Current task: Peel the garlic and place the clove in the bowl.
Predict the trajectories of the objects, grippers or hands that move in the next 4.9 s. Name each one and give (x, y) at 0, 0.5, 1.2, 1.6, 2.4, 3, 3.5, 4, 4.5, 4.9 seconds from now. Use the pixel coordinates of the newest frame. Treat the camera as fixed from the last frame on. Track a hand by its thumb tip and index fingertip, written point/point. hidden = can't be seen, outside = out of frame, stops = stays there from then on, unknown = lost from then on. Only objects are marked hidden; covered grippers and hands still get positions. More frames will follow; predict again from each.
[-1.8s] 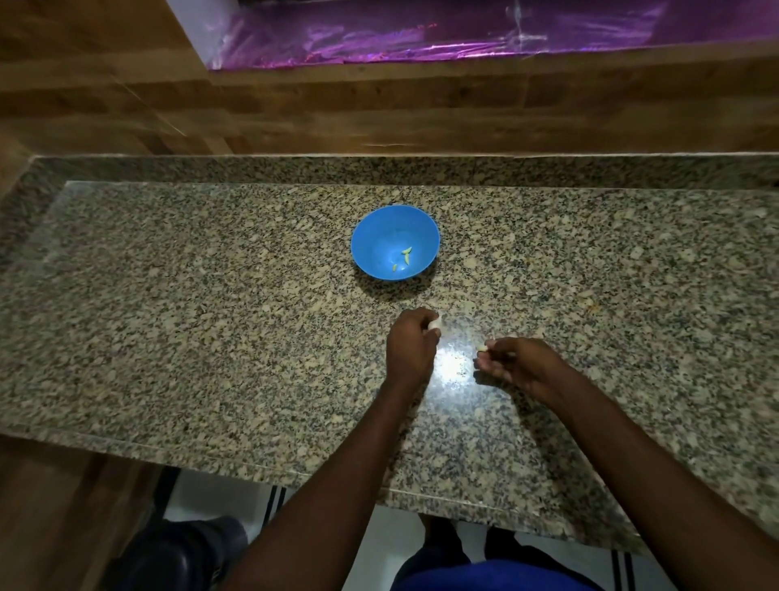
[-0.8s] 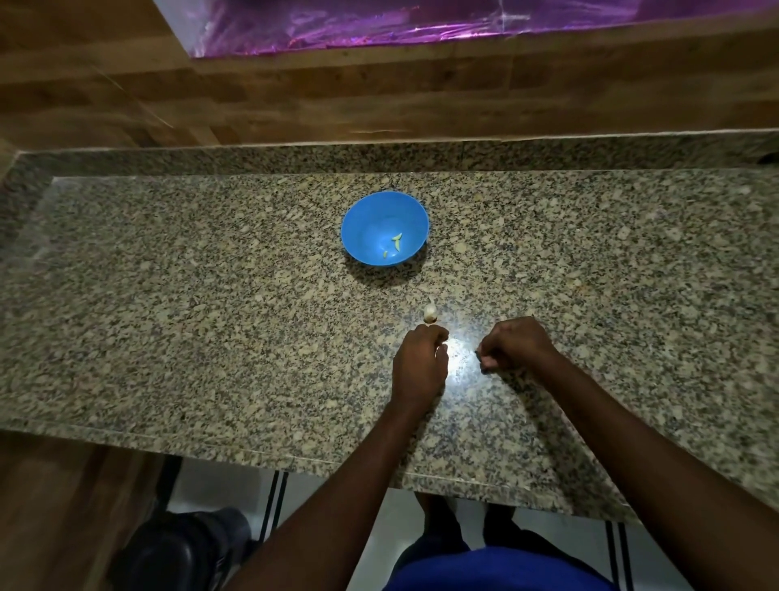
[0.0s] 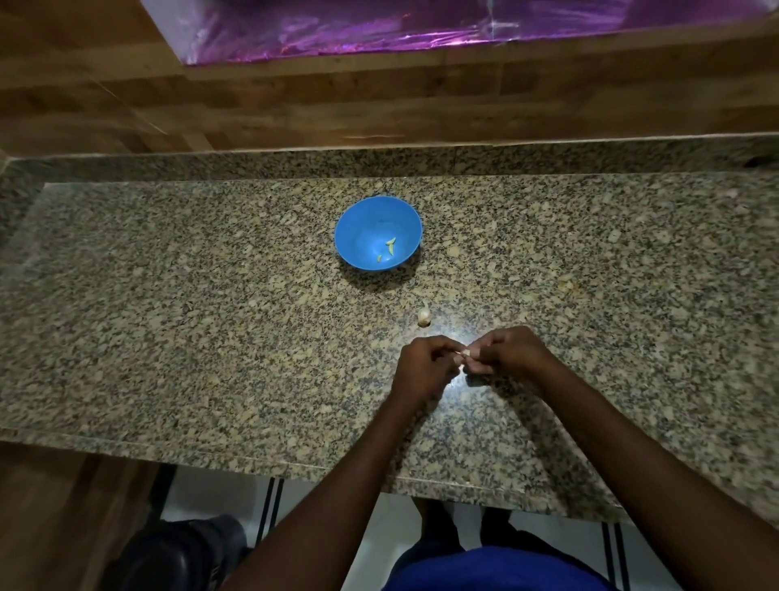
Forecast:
small garlic clove: (465, 355) (485, 355) (482, 360) (484, 345) (484, 364) (485, 362) (481, 352) (478, 341) (486, 353) (492, 351)
left hand: (455, 358)/(462, 353) (483, 354)/(480, 356) (474, 361)/(478, 361) (475, 351)/(476, 352) (455, 364)/(457, 365) (480, 363)/(482, 360) (476, 355)/(481, 353) (475, 337)/(474, 343) (480, 346)/(480, 352) (489, 351)/(486, 353)
right hand: (476, 358)/(476, 360) (491, 354)/(493, 367) (493, 377)/(499, 371) (492, 348)/(500, 351) (491, 366)/(496, 377) (491, 367)/(494, 375) (497, 376)/(492, 385) (501, 362)/(495, 361) (491, 350)/(494, 359) (495, 346)/(498, 360)

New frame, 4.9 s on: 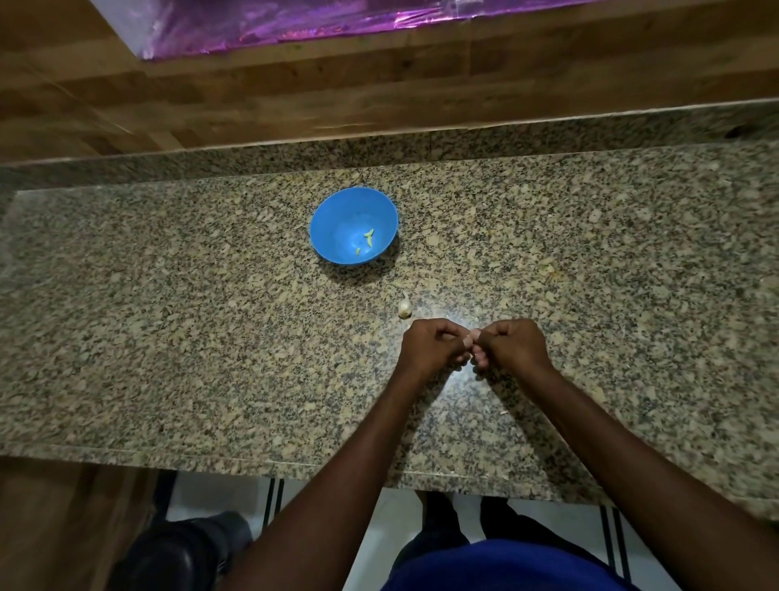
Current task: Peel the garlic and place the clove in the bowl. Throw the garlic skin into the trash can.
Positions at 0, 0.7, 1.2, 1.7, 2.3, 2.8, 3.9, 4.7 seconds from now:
small garlic clove: (472, 340) (453, 319) (455, 318) (455, 318) (455, 318) (455, 318) (455, 318) hidden
bits of garlic skin: (476, 338) (505, 339) (516, 344) (510, 361) (503, 382) hidden (320, 446) outside
left hand: (469, 340)/(466, 342) (444, 319)/(448, 311) (476, 377)/(481, 368) (434, 358)/(441, 364) (459, 366)/(457, 370) (474, 403)/(475, 398) (306, 458)/(305, 449) outside
right hand: (474, 335)/(478, 349) (518, 346)/(501, 343) (530, 341)/(516, 352) (516, 341)/(515, 340) (507, 387)/(500, 390) (510, 415)/(509, 421) (337, 438)/(329, 440) outside

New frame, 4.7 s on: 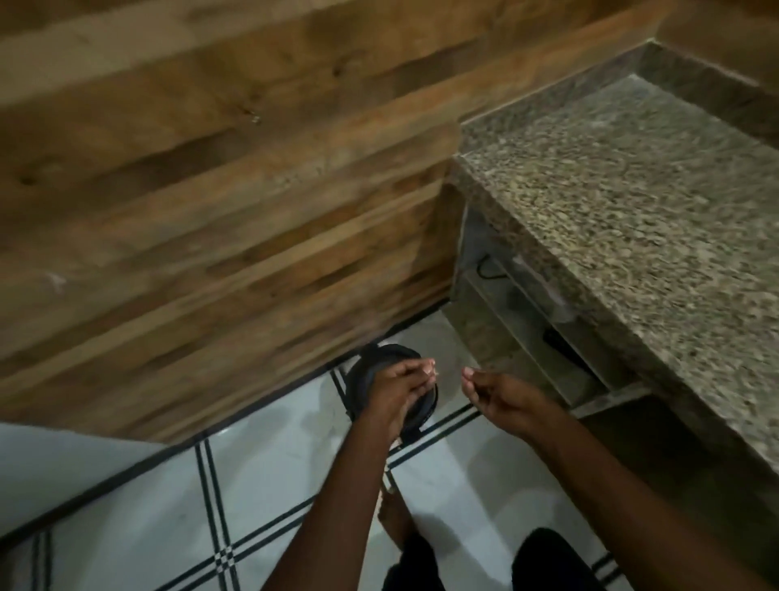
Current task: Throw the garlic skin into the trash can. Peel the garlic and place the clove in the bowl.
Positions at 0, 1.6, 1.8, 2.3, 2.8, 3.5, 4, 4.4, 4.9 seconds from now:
bits of garlic skin: (448, 372) (398, 374) hidden hidden hidden hidden hidden hidden hidden
left hand: (430, 375)/(434, 368) (403, 375)/(402, 371) (379, 373)/(377, 372) (416, 319)/(421, 321) (717, 372)/(726, 377) outside outside outside outside
right hand: (464, 378)/(462, 375) (404, 362)/(401, 373) (402, 352)/(395, 361) (436, 318)/(432, 325) outside outside outside outside outside

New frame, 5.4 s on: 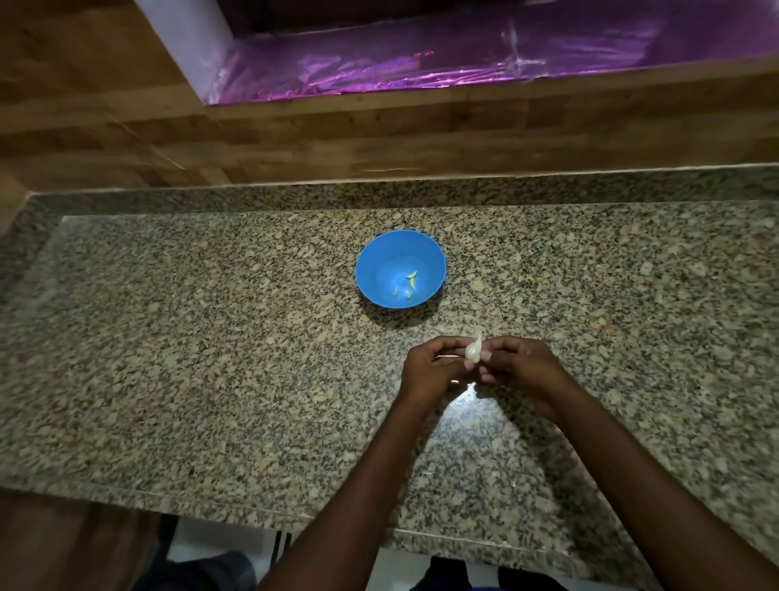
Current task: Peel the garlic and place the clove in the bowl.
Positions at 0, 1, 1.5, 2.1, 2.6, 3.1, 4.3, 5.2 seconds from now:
white garlic bulb: (473, 351) (485, 359) (475, 360) (455, 357) (439, 354) stops
small garlic clove: hidden hidden (500, 365) (489, 381) hidden hidden (504, 387) (500, 381)
left hand: (473, 364)/(472, 350) (482, 369)/(482, 357) (474, 370)/(472, 358) (450, 376)/(451, 360) (446, 409)/(452, 387) (444, 408)/(447, 382) (499, 389)/(498, 387) (491, 381)/(490, 385)
right hand: (480, 357)/(478, 355) (497, 367)/(491, 360) (501, 372)/(489, 368) (494, 384)/(489, 384) (495, 383)/(494, 393) (492, 390)/(492, 393) (512, 388)/(512, 397) (511, 394)/(508, 395)

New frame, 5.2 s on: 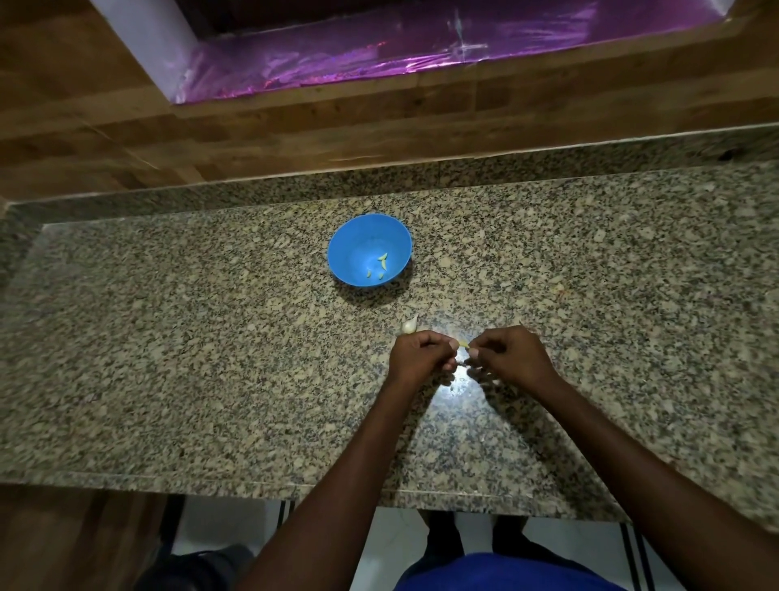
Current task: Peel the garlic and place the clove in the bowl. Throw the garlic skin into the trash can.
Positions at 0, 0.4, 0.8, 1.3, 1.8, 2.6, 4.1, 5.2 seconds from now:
small garlic clove: (464, 345) (462, 349) (464, 353) (470, 355) (466, 352) (465, 352) (466, 322) (466, 322)
bits of garlic skin: hidden hidden hidden hidden hidden (451, 355) (486, 381) outside
left hand: (456, 346)/(455, 349) (456, 355)/(458, 358) (454, 351)/(459, 359) (464, 356)/(465, 358) (459, 359)/(465, 351) (448, 353)/(451, 358) (434, 392)/(439, 392) outside
right hand: (474, 356)/(471, 356) (469, 354)/(471, 356) (472, 354)/(475, 357) (475, 357)/(480, 361) (476, 358)/(476, 355) (478, 356)/(475, 356) (498, 387)/(486, 385) outside

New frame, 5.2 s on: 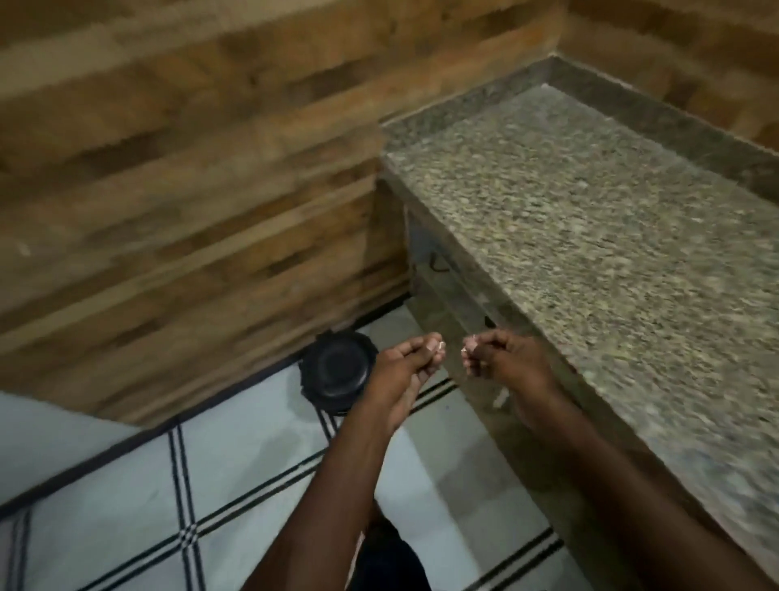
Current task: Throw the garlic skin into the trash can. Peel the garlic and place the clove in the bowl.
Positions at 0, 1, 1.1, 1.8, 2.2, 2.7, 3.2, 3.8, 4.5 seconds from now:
bits of garlic skin: (453, 347) (295, 356) (310, 365) hidden hidden hidden hidden hidden hidden
left hand: (434, 350)/(438, 341) (295, 357)/(296, 353) (305, 364)/(307, 361) (327, 358)/(326, 360) (321, 322)/(327, 319) (473, 310)/(480, 311) outside outside outside

